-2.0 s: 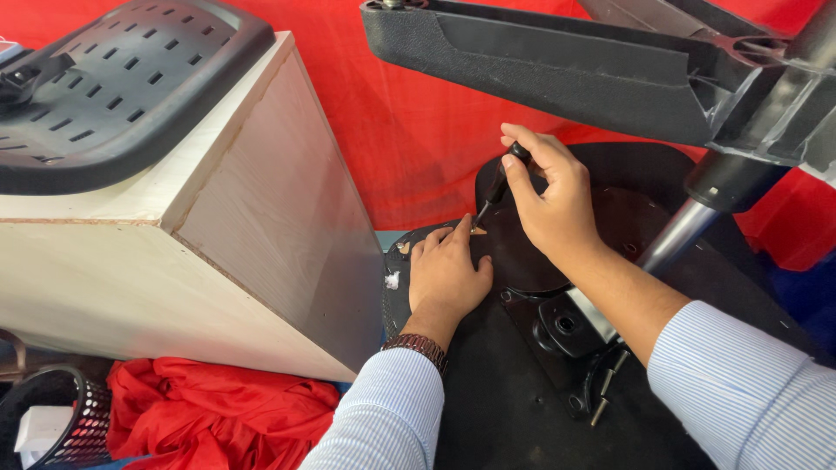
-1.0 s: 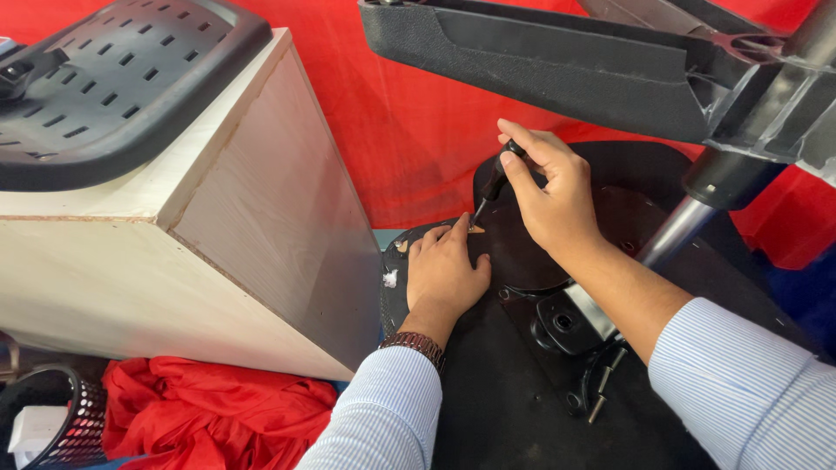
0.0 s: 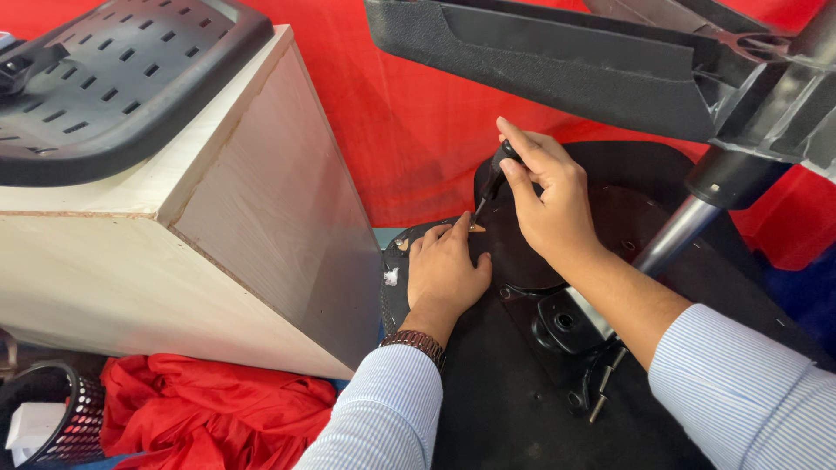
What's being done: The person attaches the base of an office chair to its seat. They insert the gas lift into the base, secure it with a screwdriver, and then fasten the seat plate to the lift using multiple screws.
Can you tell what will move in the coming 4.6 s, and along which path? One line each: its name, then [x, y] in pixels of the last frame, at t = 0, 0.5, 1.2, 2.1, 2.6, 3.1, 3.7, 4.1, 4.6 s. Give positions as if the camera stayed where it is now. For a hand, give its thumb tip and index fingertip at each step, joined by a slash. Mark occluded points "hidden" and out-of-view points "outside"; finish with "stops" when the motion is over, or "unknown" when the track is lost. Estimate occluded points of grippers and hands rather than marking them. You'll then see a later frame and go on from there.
right hand: [504, 162]/[498, 122] [507, 154]/[501, 122] [502, 158]/[499, 124] [491, 165]/[491, 143] [502, 159]/[495, 130] [497, 156]/[493, 125] [496, 158]/[499, 127] stops

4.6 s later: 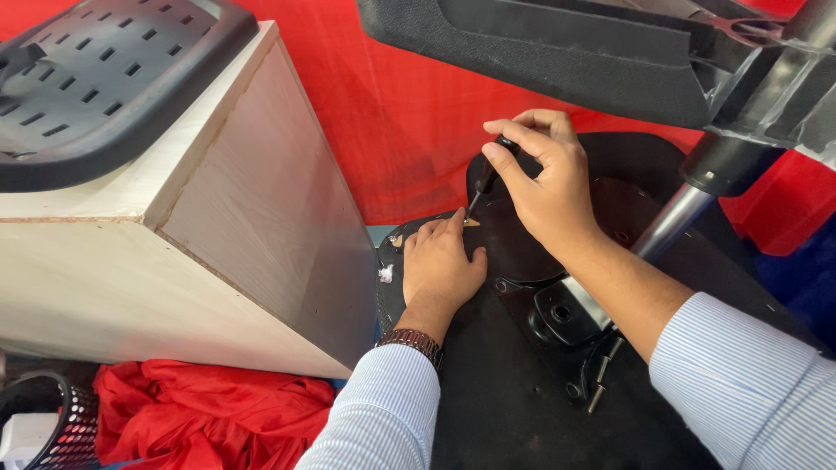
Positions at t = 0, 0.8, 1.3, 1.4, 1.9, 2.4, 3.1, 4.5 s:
right hand: [490, 149]/[490, 125] [498, 149]/[493, 124] [502, 147]/[492, 115] [493, 150]/[485, 125] [498, 148]/[494, 124] [495, 151]/[495, 125] [506, 143]/[498, 108] [498, 150]/[497, 129]

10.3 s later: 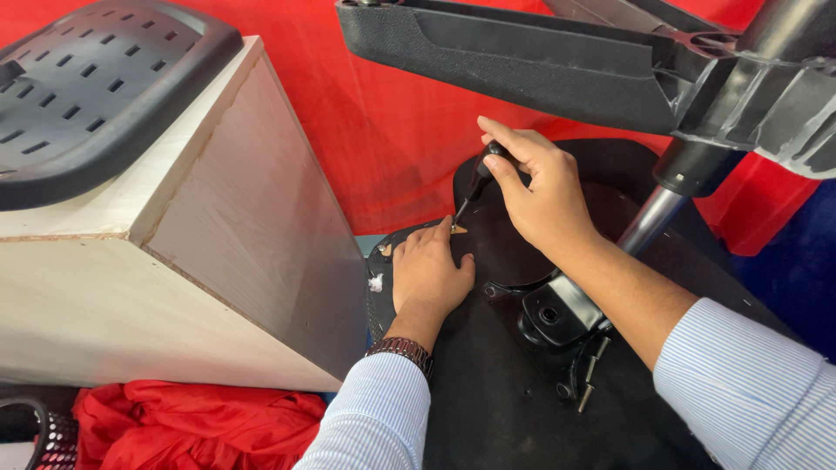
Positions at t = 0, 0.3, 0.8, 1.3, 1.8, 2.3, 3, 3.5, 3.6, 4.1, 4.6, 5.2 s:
right hand: [489, 160]/[481, 121] [483, 161]/[476, 140] [485, 161]/[478, 142] [481, 166]/[477, 138] [481, 167]/[475, 141] [486, 165]/[479, 142] [476, 161]/[471, 140] [485, 160]/[476, 134] [481, 163]/[476, 140] [486, 165]/[481, 142] [492, 163]/[484, 136] [495, 150]/[484, 122]

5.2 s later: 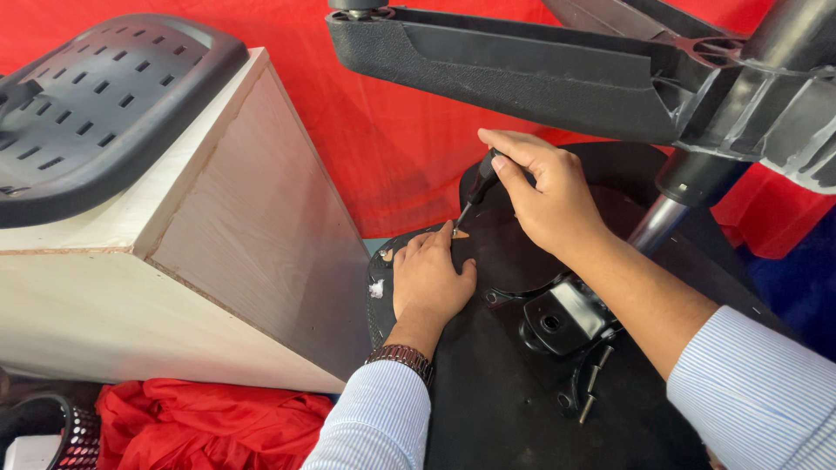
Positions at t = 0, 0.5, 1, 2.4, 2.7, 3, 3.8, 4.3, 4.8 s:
right hand: [494, 157]/[482, 129] [490, 159]/[478, 130] [490, 168]/[478, 142] [497, 167]/[485, 137] [495, 170]/[487, 134] [492, 172]/[489, 147] [494, 176]/[485, 139] [494, 169]/[481, 141] [498, 171]/[489, 144]

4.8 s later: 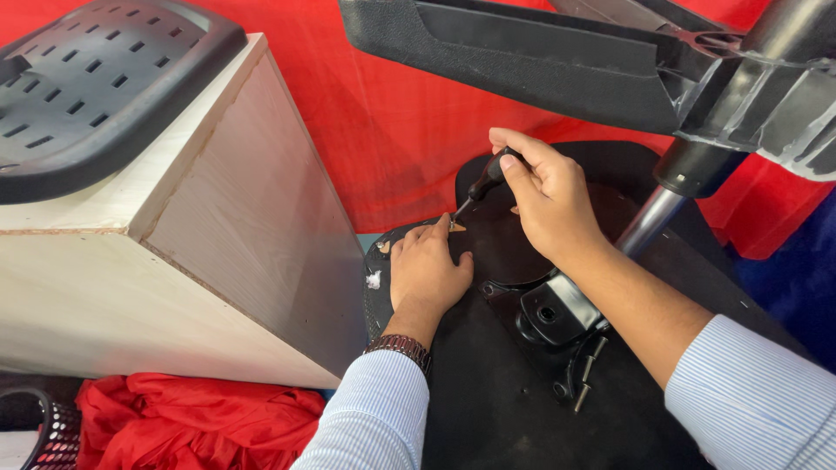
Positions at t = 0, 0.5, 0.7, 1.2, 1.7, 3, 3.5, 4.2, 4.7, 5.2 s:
black-handled screwdriver: [483, 184] [479, 186] [477, 189] [477, 192] [479, 189] [484, 182] [483, 183] [497, 185] stops
left hand: [467, 258]/[442, 215] [467, 259]/[441, 216] [467, 258]/[441, 215] [466, 258]/[441, 215] [466, 258]/[442, 215] [467, 257]/[442, 214] [467, 256]/[443, 214] [490, 253]/[440, 213] stops
right hand: [502, 163]/[492, 137] [498, 166]/[489, 134] [487, 169]/[483, 142] [488, 174]/[484, 144] [495, 171]/[489, 139] [505, 163]/[499, 130] [497, 159]/[487, 127] [503, 185]/[516, 139] [512, 189]/[528, 140] [517, 187]/[538, 141]

